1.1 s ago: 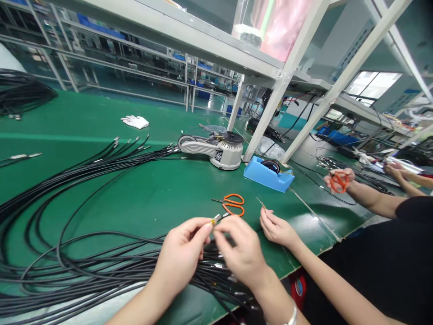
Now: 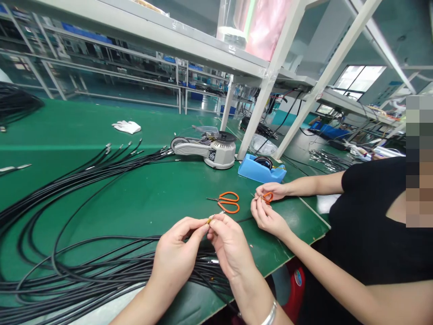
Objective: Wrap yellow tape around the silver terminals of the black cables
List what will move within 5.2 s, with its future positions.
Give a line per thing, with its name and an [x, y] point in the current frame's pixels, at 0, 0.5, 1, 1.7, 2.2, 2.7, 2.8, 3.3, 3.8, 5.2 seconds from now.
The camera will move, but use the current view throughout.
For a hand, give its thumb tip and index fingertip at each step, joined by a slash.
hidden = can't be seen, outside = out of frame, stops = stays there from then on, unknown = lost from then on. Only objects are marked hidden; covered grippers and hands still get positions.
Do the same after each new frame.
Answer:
black cable with silver terminal: [210, 219] [211, 218] [208, 223] [209, 215] [212, 221] [208, 217] [208, 216] [213, 222] [216, 231] [219, 229]
piece of yellow tape: [209, 221] [209, 220] [210, 219] [207, 219] [211, 223] [207, 217] [207, 217] [210, 226] [214, 231] [216, 229]
left hand: [209, 227]/[211, 228] [210, 226]/[210, 226] [209, 223]/[207, 236] [209, 223]/[209, 222] [210, 228]/[214, 227] [201, 230]/[210, 220] [201, 231]/[210, 221] [209, 224]/[215, 226] [212, 230]/[216, 237] [212, 231]/[218, 231]
right hand: [210, 222]/[213, 221] [210, 220]/[210, 221] [208, 220]/[210, 220] [230, 234]/[220, 244] [213, 228]/[213, 228] [210, 225]/[207, 229] [209, 224]/[206, 230] [220, 222]/[216, 215] [222, 231]/[219, 232] [225, 227]/[221, 228]

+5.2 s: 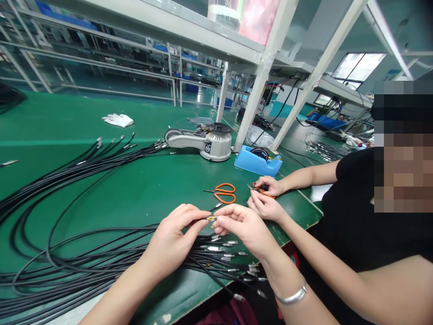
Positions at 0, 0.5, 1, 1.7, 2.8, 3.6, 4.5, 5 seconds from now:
black cable with silver terminal: [212, 218] [201, 208] [200, 206] [209, 225] [205, 225] [195, 204] [203, 227] [205, 268]
orange-handled scissors: [221, 192] [216, 193] [224, 193] [237, 232] [243, 227] [216, 199] stops
piece of yellow tape: [210, 218] [197, 209] [197, 208] [207, 225] [202, 226] [194, 206] [202, 227] [203, 268]
left hand: [205, 221]/[212, 220] [196, 209]/[202, 215] [195, 210]/[201, 213] [205, 222]/[209, 233] [203, 224]/[206, 234] [194, 207]/[195, 211] [191, 218]/[193, 226] [190, 284]/[194, 267]
right hand: [218, 216]/[215, 217] [224, 194]/[218, 185] [228, 199]/[226, 181] [239, 237]/[227, 222] [247, 231]/[237, 217] [200, 200]/[198, 200] [206, 221]/[207, 220] [211, 270]/[209, 265]

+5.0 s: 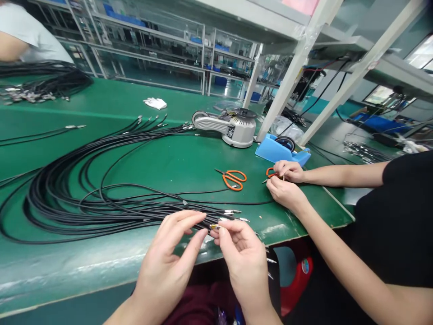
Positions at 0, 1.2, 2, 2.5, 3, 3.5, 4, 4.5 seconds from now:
black cable with silver terminal: [214, 227] [195, 270] [193, 274] [192, 277] [153, 293] [148, 293] [153, 299] [158, 293]
piece of yellow tape: [213, 227] [195, 269] [193, 272] [192, 275] [154, 290] [154, 287] [151, 292] [159, 289]
left hand: [200, 235]/[205, 222] [200, 278]/[201, 269] [195, 282]/[195, 272] [195, 281]/[199, 274] [157, 306]/[158, 293] [144, 308]/[155, 283] [148, 311]/[157, 261] [151, 308]/[141, 262]
right hand: [220, 230]/[219, 227] [205, 273]/[199, 283] [201, 274]/[197, 284] [200, 278]/[196, 288] [165, 295]/[158, 305] [165, 292]/[162, 297] [157, 288]/[148, 293] [169, 273]/[155, 270]

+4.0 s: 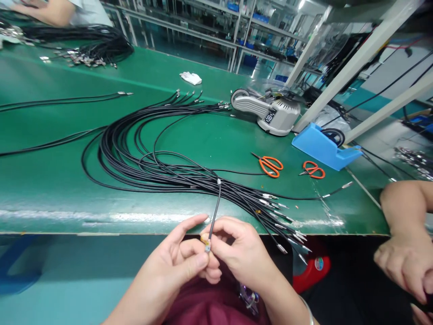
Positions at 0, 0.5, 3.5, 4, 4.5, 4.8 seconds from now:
black cable with silver terminal: [208, 246] [210, 243] [231, 192] [259, 136] [257, 133] [255, 133]
left hand: [213, 253]/[205, 219] [204, 253]/[195, 215] [224, 233]/[250, 239] [267, 143]/[264, 143] [258, 136]/[260, 138] [257, 134]/[258, 138]
right hand: [209, 239]/[203, 241] [227, 229]/[212, 223] unknown

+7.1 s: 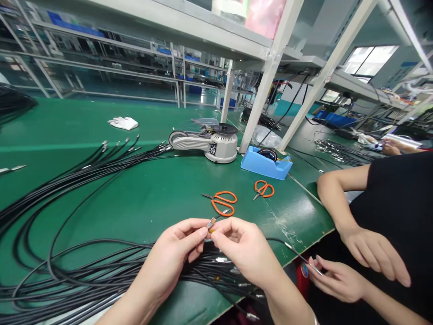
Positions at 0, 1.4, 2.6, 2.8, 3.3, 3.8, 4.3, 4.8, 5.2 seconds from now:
piece of yellow tape: [210, 230] [209, 229] [208, 225] [207, 225] [207, 224] [205, 222] [207, 223] [207, 225] [206, 227]
left hand: [210, 231]/[212, 227] [209, 231]/[211, 226] [205, 227]/[207, 232] [207, 226]/[205, 238] [206, 223]/[203, 241] [205, 222]/[203, 242] [206, 224]/[204, 233] [207, 225]/[205, 226] [201, 227]/[204, 230]
right hand: [213, 235]/[215, 241] [211, 234]/[213, 241] [211, 231]/[211, 238] [211, 231]/[212, 236] [209, 230]/[210, 233] [207, 229]/[207, 230] [210, 232]/[216, 213] [210, 230]/[209, 235] [209, 229]/[209, 232]

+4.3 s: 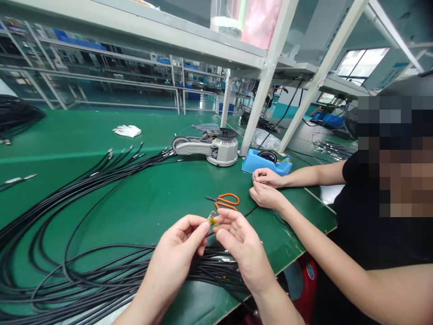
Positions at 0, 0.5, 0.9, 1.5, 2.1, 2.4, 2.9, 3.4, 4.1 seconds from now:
right hand: [216, 230]/[220, 213] [216, 227]/[215, 233] [215, 227]/[215, 230] stops

